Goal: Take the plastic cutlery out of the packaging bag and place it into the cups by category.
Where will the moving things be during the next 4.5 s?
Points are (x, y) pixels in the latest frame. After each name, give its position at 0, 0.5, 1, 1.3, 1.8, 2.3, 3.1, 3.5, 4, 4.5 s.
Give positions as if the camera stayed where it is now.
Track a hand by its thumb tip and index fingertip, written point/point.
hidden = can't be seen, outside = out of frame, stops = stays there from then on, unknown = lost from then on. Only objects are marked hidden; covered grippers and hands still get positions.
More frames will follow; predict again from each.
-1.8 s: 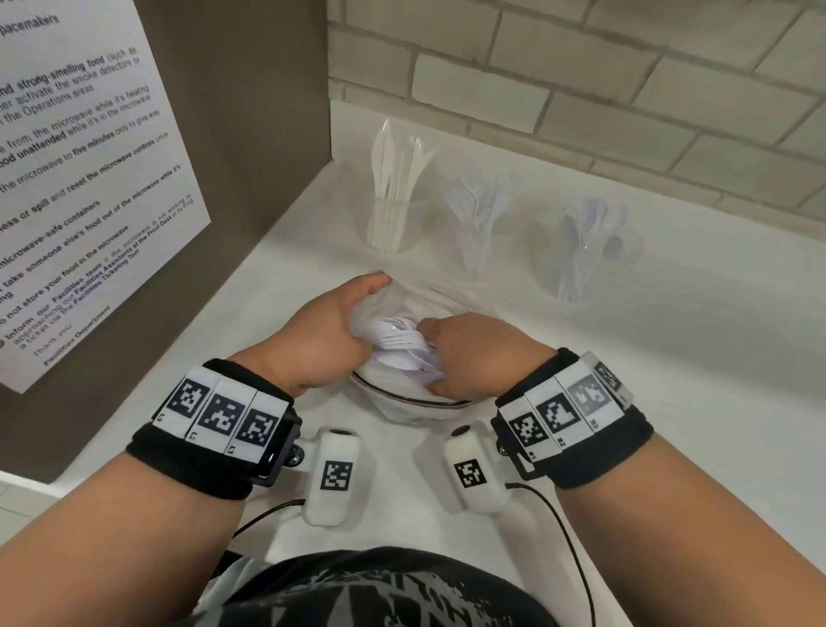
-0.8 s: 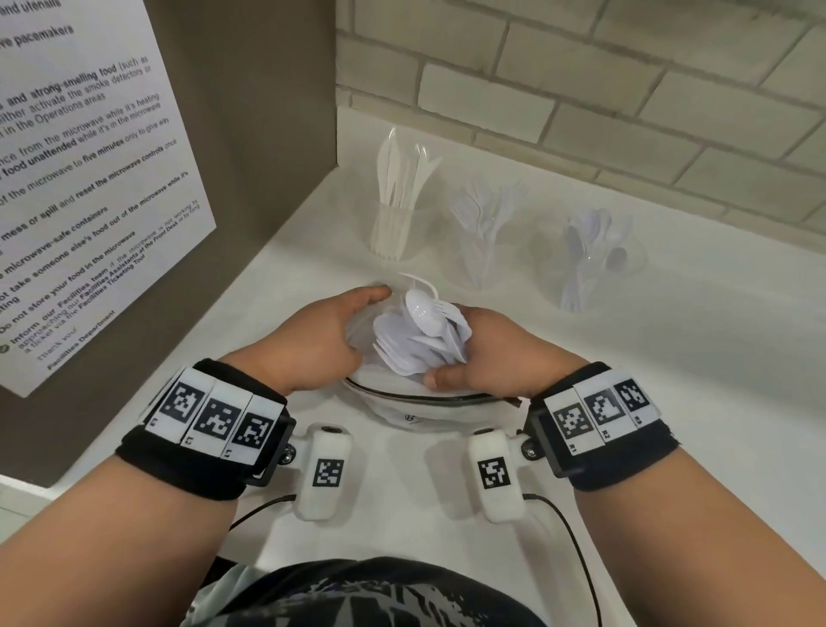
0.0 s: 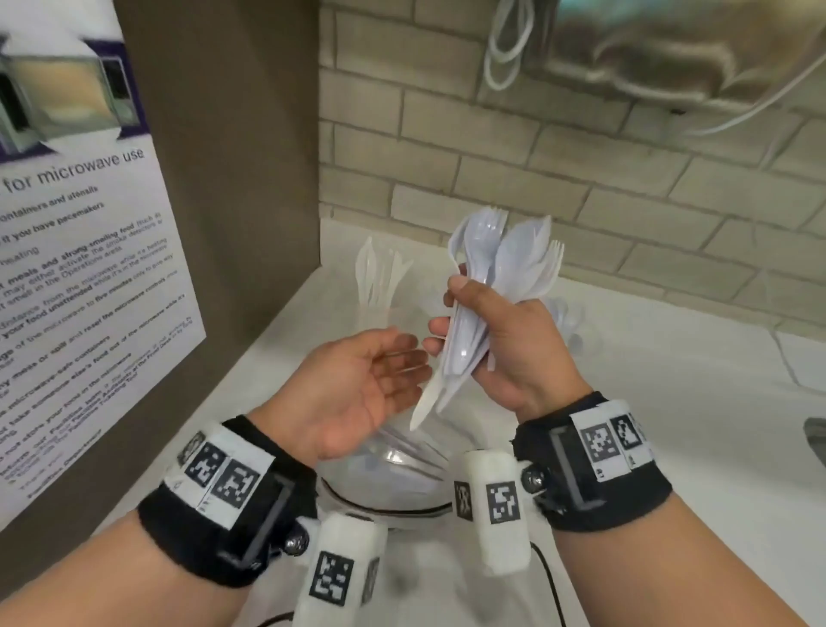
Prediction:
bunch of white plastic cutlery, mostly spoons: (488, 295) (466, 286) (408, 295) (384, 292) (379, 296) (393, 341) (386, 299) (377, 325) (381, 347) (373, 333)
white plastic knife: hidden hidden hidden hidden hidden hidden hidden hidden (403, 404) (432, 361)
left hand: (401, 333)/(424, 342) (380, 316)/(448, 332) (470, 339)/(412, 223) (431, 306)/(417, 262) (417, 301)/(412, 257) (424, 343)/(439, 296) (441, 330)/(453, 306) (416, 367)/(411, 359) (429, 357)/(429, 357) (414, 333)/(428, 328)
right hand: (451, 281)/(451, 279) (417, 301)/(423, 289) (400, 335)/(398, 330) (384, 358)/(401, 319) (377, 383)/(395, 360) (372, 444)/(362, 421) (372, 384)/(374, 374) (463, 224)/(454, 185) (447, 239)/(430, 238) (429, 310)/(424, 326)

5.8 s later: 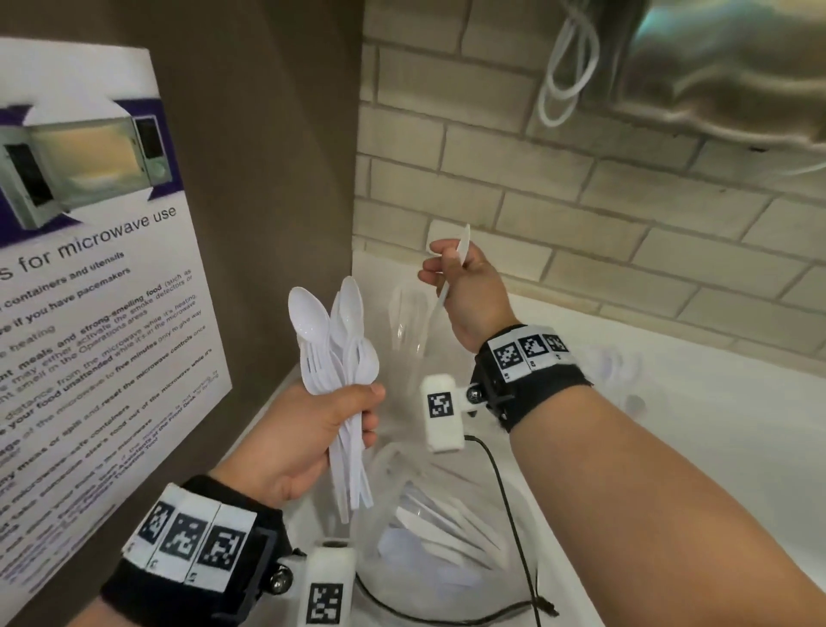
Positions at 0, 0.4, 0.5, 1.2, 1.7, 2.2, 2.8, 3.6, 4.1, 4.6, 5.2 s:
bunch of white plastic cutlery, mostly spoons: (342, 388) (372, 386) (389, 390) (402, 398) (408, 404) (413, 405) (411, 393) (419, 388) (425, 390) (427, 388) (423, 376)
bunch of white plastic forks: hidden hidden hidden (515, 345) (492, 351) (506, 327) (539, 321) (470, 349) (539, 317) (560, 315) (552, 322)
left hand: (382, 389)/(380, 381) (423, 393)/(417, 382) (438, 394)/(439, 378) (449, 405)/(444, 407) (459, 421)/(446, 413) (459, 422)/(466, 409) (461, 405)/(446, 406) (471, 405)/(467, 386) (465, 412)/(470, 398) (450, 427)/(482, 395) (462, 408)/(477, 388)
right hand: (446, 252)/(428, 249) (430, 298)/(425, 319) (415, 337)/(422, 366) (480, 306)/(485, 330) (457, 369)/(430, 314) (484, 312)/(478, 311) (497, 297)/(517, 282) (448, 374)/(442, 350) (479, 303)/(484, 283) (514, 297)/(507, 284) (516, 299)/(495, 304)

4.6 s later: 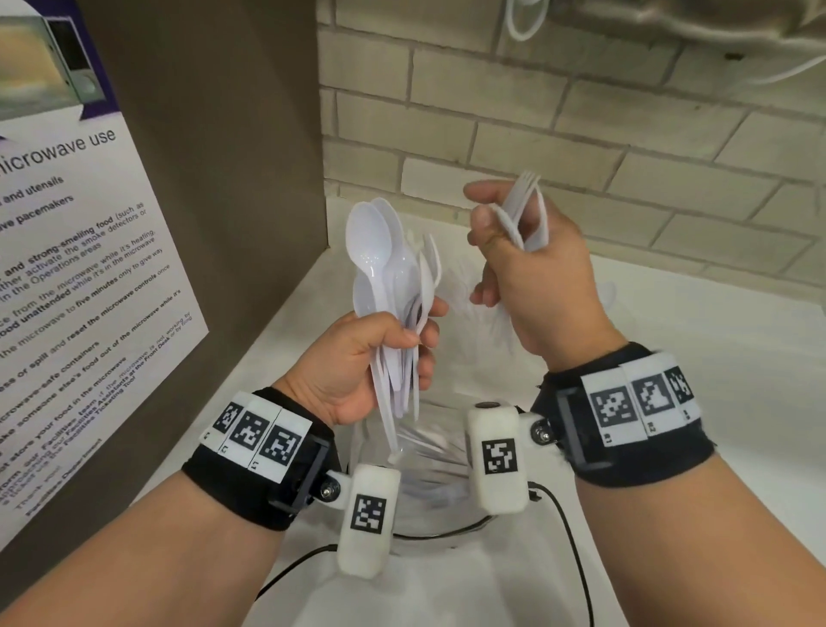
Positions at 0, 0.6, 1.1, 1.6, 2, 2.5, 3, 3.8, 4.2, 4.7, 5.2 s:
bunch of white plastic cutlery, mostly spoons: (394, 308) (391, 300) (408, 284) (416, 302) (417, 309) (395, 294) (451, 328) (466, 321) (469, 321) (442, 300) (401, 268)
bunch of white plastic forks: (520, 226) (515, 237) (501, 234) (534, 254) (505, 254) (505, 239) (633, 191) (543, 267) (577, 263) (583, 241) (543, 232)
left hand: (417, 343)/(448, 312) (430, 327)/(444, 309) (435, 315)/(410, 292) (449, 334)/(436, 296) (463, 338)/(461, 312) (442, 318)/(454, 318) (448, 358)/(458, 333) (470, 358)/(454, 320) (462, 349)/(435, 322) (466, 332)/(457, 320) (436, 280)/(423, 308)
right hand: (476, 212)/(467, 198) (479, 216)/(460, 224) (446, 236)/(444, 231) (470, 268)/(466, 260) (448, 264)/(437, 280) (461, 221)/(457, 242) (636, 145)/(616, 153) (499, 310)/(485, 285) (516, 307)/(502, 269) (528, 230)/(531, 225) (499, 220)/(522, 215)

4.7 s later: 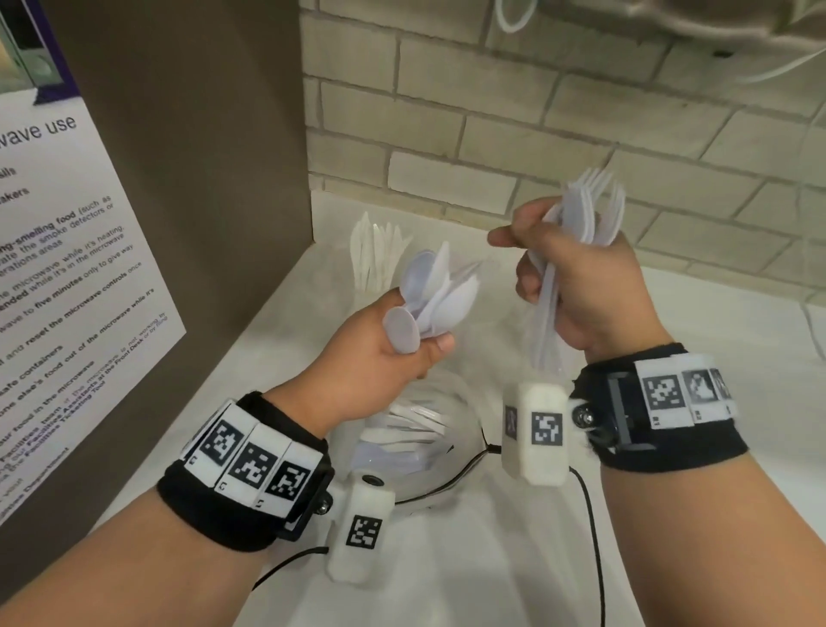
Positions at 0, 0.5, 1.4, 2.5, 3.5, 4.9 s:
clear plastic zip bag: (410, 442) (410, 442) (410, 442) (410, 442) (410, 442) (384, 453)
bunch of white plastic cutlery, mostly spoons: (429, 300) (385, 267) (416, 298) (468, 305) (637, 248) (582, 314)
bunch of white plastic forks: (572, 239) (530, 229) hidden hidden (459, 295) (459, 295)
left hand: (453, 333)/(444, 320) (422, 278)/(409, 307) (464, 314)/(461, 316) (501, 364)/(479, 373) (408, 380)/(401, 364) (361, 452)/(371, 413)
right hand: (516, 228)/(520, 223) (486, 217)/(510, 212) (432, 222)/(402, 202) (447, 274)/(465, 235) (664, 185)/(692, 172) (401, 461)/(381, 425)

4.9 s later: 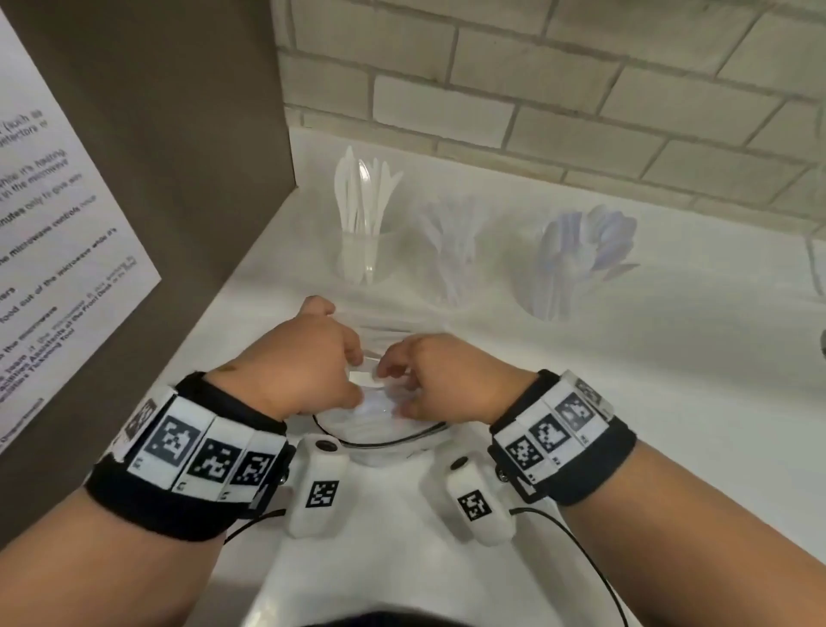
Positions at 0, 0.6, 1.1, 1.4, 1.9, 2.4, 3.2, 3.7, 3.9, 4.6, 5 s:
clear plastic zip bag: (381, 394) (378, 401) (376, 394) (378, 389) (371, 379) (353, 359) stops
bunch of mixed white plastic cutlery: hidden (377, 398) (373, 387) (371, 390) (378, 373) (425, 243) (399, 164) (346, 208) (346, 211) (362, 192) (335, 199)
left hand: (357, 396)/(366, 357) (323, 430)/(355, 348) (328, 424)/(365, 345) (336, 420)/(363, 338) (327, 399)/(353, 333) (349, 334)/(346, 302) (328, 225)/(402, 252) (407, 200)/(354, 126) (362, 199)/(356, 143) (369, 188)/(302, 133) (380, 219)/(388, 210)
right hand: (398, 404)/(377, 369) (401, 427)/(378, 382) (385, 413)/(389, 387) (389, 421)/(393, 397) (403, 399)/(404, 382) (401, 253)/(394, 234) (351, 192)/(357, 175) (331, 290)/(351, 262) (325, 293)/(352, 241) (360, 270)/(374, 271) (333, 312)/(339, 296)

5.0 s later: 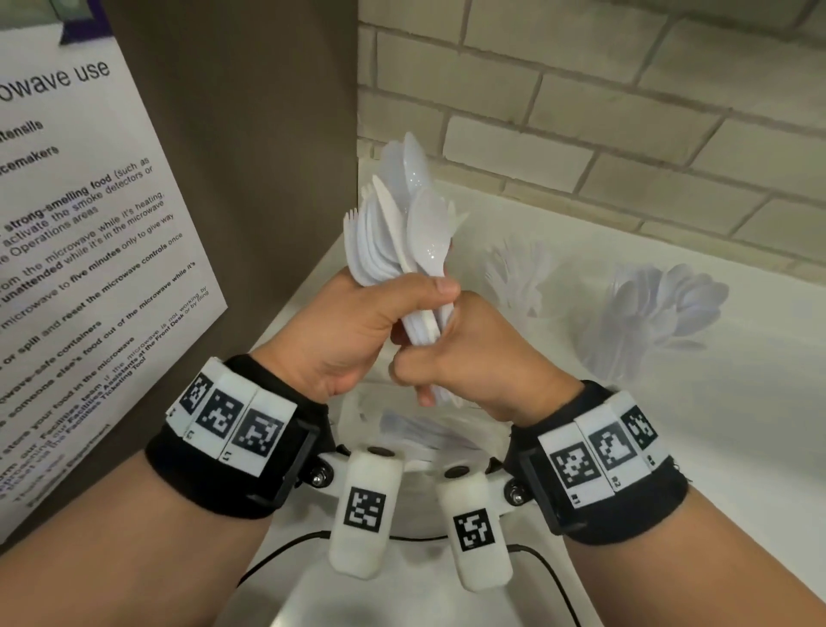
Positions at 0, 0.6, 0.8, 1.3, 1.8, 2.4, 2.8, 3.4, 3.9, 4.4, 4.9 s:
bunch of mixed white plastic cutlery: (409, 256) (394, 264) (408, 265) (411, 269) (411, 271) (420, 269) (434, 285) (432, 288) (440, 290) stops
white plastic knife: hidden hidden hidden (429, 282) (445, 242) (613, 153) (485, 218) (502, 203) (511, 201) (517, 202) (506, 209)
left hand: (456, 286)/(460, 268) (436, 288)/(425, 281) (446, 294)/(434, 269) (456, 301)/(438, 274) (471, 301)/(434, 274) (452, 305)/(428, 286) (461, 317)/(438, 283) (460, 318)/(436, 288) (444, 323)/(424, 289) (446, 317)/(424, 292) (449, 324)/(428, 290)
right hand: (392, 369)/(400, 354) (418, 222)/(418, 185) (427, 234)/(430, 197) (429, 240)/(438, 234) (449, 227)/(456, 230) (668, 64)/(630, 88) (440, 244)/(418, 220) (458, 218)/(451, 215) (446, 223)/(451, 220) (463, 222)/(452, 195) (462, 225)/(459, 218)

